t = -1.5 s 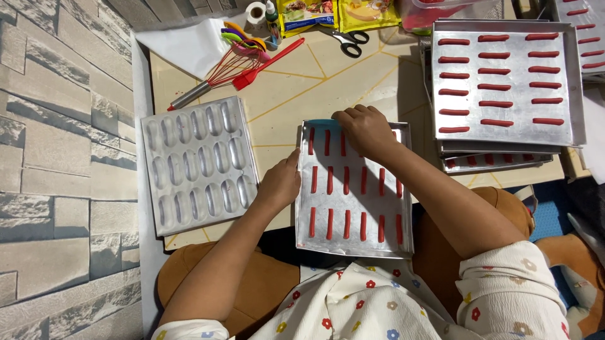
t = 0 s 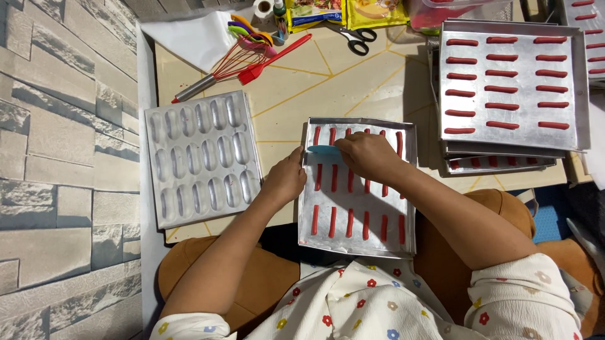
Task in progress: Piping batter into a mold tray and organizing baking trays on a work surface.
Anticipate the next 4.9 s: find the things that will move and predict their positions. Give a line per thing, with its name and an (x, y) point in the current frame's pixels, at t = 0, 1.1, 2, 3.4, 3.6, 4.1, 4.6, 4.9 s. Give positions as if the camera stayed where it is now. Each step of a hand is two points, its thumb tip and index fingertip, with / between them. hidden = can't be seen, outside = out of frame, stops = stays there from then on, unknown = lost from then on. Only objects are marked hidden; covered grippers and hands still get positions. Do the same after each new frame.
metal baking tray with red batter strips: (357, 187) (350, 181) (345, 177) (340, 168) stops
blue plastic scraper: (326, 152) (342, 140) (348, 133) (355, 138) (355, 132) (358, 106) (352, 107) (352, 108)
left hand: (300, 172)/(299, 150) (291, 167)/(290, 145) (287, 164)/(285, 143) (280, 160)/(277, 138) stops
right hand: (348, 150)/(342, 150) (363, 143)/(356, 134) (369, 136)/(364, 130) (374, 134)/(369, 132) (375, 128)/(368, 125) (381, 111)/(374, 105) (373, 109)/(367, 103) (373, 105)/(365, 104)

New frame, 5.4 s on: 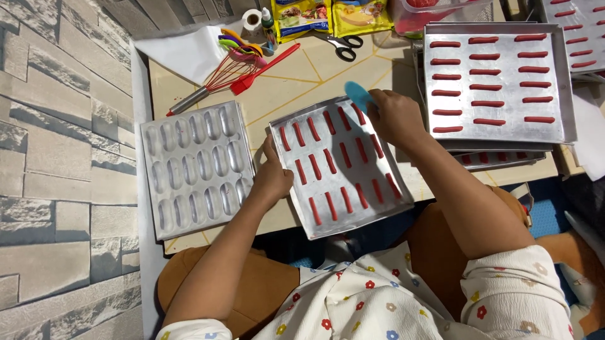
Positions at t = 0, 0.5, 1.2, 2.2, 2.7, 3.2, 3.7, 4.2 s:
metal baking tray with red batter strips: (339, 166) (346, 162) (345, 163) (347, 162) (343, 154) stops
blue plastic scraper: (359, 96) (355, 104) (352, 101) (367, 107) (371, 107) (362, 107) (353, 117) (352, 117)
left hand: (285, 172)/(267, 138) (293, 178)/(287, 158) (297, 183)/(293, 166) (298, 183)/(294, 167) (291, 174)/(286, 161) stops
right hand: (371, 106)/(370, 97) (365, 112)/(369, 105) (362, 110)/(368, 107) (378, 120)/(382, 112) (383, 120)/(385, 111) (372, 120)/(377, 111) (363, 128)/(364, 122) (361, 128)/(361, 121)

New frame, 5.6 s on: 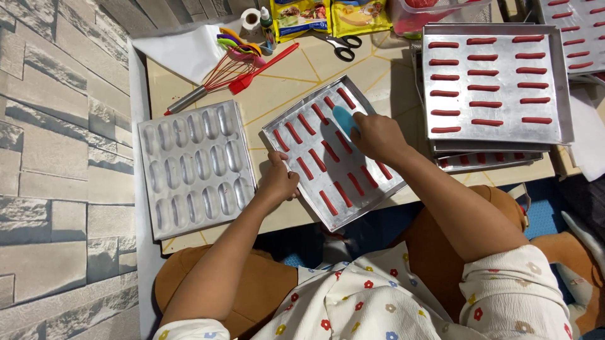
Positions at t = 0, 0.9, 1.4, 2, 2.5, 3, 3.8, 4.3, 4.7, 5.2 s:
metal baking tray with red batter strips: (340, 153) (344, 161) (345, 161) (345, 160) (343, 157) (339, 152) (315, 126) stops
blue plastic scraper: (345, 121) (339, 120) (338, 110) (335, 119) (349, 127) (347, 122) (348, 132) (347, 131) (352, 128) (361, 114)
left hand: (290, 174)/(285, 161) (301, 186)/(298, 171) (302, 187)/(298, 172) (303, 188)/(299, 173) (301, 182)/(295, 167) (295, 176)/(288, 162) (269, 153)/(259, 141) stops
right hand: (352, 132)/(361, 129) (350, 128)/(354, 124) (349, 118)/(352, 117) (347, 128)/(349, 126) (359, 135)/(364, 133) (357, 133)/(364, 127) (357, 144)/(363, 136) (358, 143)/(365, 136) (362, 138)/(367, 132) (370, 130)/(377, 122)

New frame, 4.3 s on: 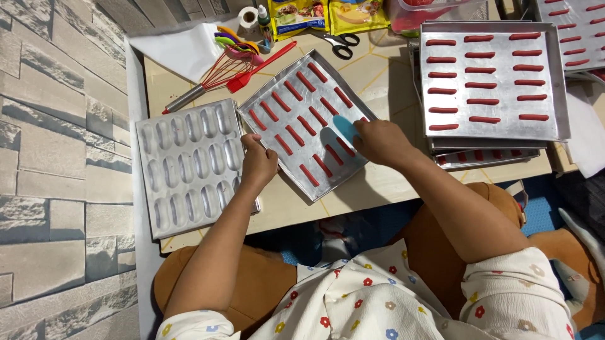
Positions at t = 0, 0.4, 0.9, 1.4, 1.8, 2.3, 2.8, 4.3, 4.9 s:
blue plastic scraper: (345, 129) (350, 127) (359, 113) (354, 122) (366, 111) (364, 113) (367, 113) (331, 142) (330, 156)
right hand: (356, 141)/(362, 135) (359, 136)/(365, 131) (368, 129)/(375, 121) (366, 134)/(367, 127) (376, 124)/(380, 114) (375, 124)/(377, 112) (379, 125)/(380, 114) (344, 155)/(345, 149) (341, 162)/(342, 152)

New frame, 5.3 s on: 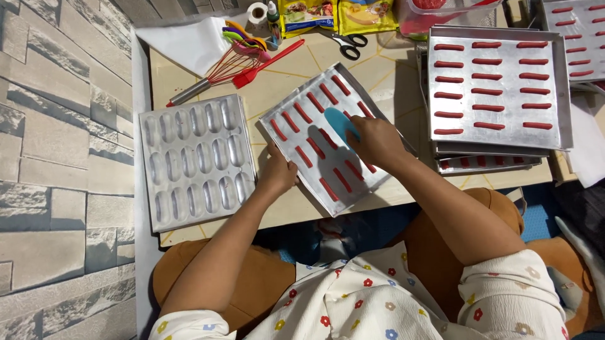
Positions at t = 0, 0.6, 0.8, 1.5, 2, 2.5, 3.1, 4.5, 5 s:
metal baking tray with red batter strips: (337, 139) (345, 145) (346, 146) (346, 146) (345, 145) (345, 145) (346, 144) (358, 150) (355, 149)
blue plastic scraper: (340, 124) (337, 129) (333, 132) (332, 136) (323, 143) (324, 135) (316, 147) (314, 124) (311, 125)
left hand: (289, 164)/(271, 146) (298, 171)/(276, 148) (298, 172)/(277, 148) (299, 172)/(277, 148) (298, 172)/(276, 149) (299, 171)/(276, 148) (299, 172)/(277, 149) (312, 178)/(289, 155) (310, 178)/(287, 154)
right hand: (348, 138)/(354, 132) (349, 142)/(348, 135) (344, 144)/(345, 136) (344, 148)/(346, 142) (333, 155)/(334, 148) (336, 149)/(338, 145) (331, 159)/(332, 153) (326, 133)/(328, 133) (323, 136)/(326, 134)

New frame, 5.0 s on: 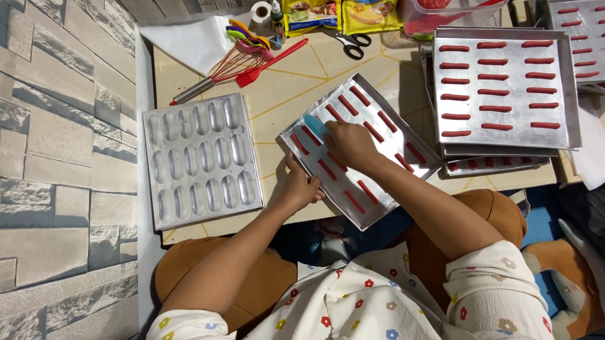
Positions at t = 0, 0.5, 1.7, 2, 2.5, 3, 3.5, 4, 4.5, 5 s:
metal baking tray with red batter strips: (359, 151) (329, 121) (344, 130) (343, 130) (342, 129) (325, 113) stops
blue plastic scraper: (316, 127) (326, 143) (311, 141) (309, 141) (312, 137) (319, 149) (316, 156) (319, 153) (340, 131) (327, 143)
left hand: (313, 179)/(291, 155) (287, 156)/(265, 137) (304, 167)/(279, 144) (304, 167)/(279, 143) (299, 163)/(277, 141) (284, 151)/(262, 134) stops
right hand: (328, 137)/(330, 136) (337, 151)/(343, 152) (322, 152)/(324, 150) (319, 152)/(321, 147) (323, 149)/(326, 145) (332, 162)/(333, 157) (330, 167)/(331, 160) (331, 162)/(334, 155) (352, 144)/(355, 137) (338, 153)/(341, 147)

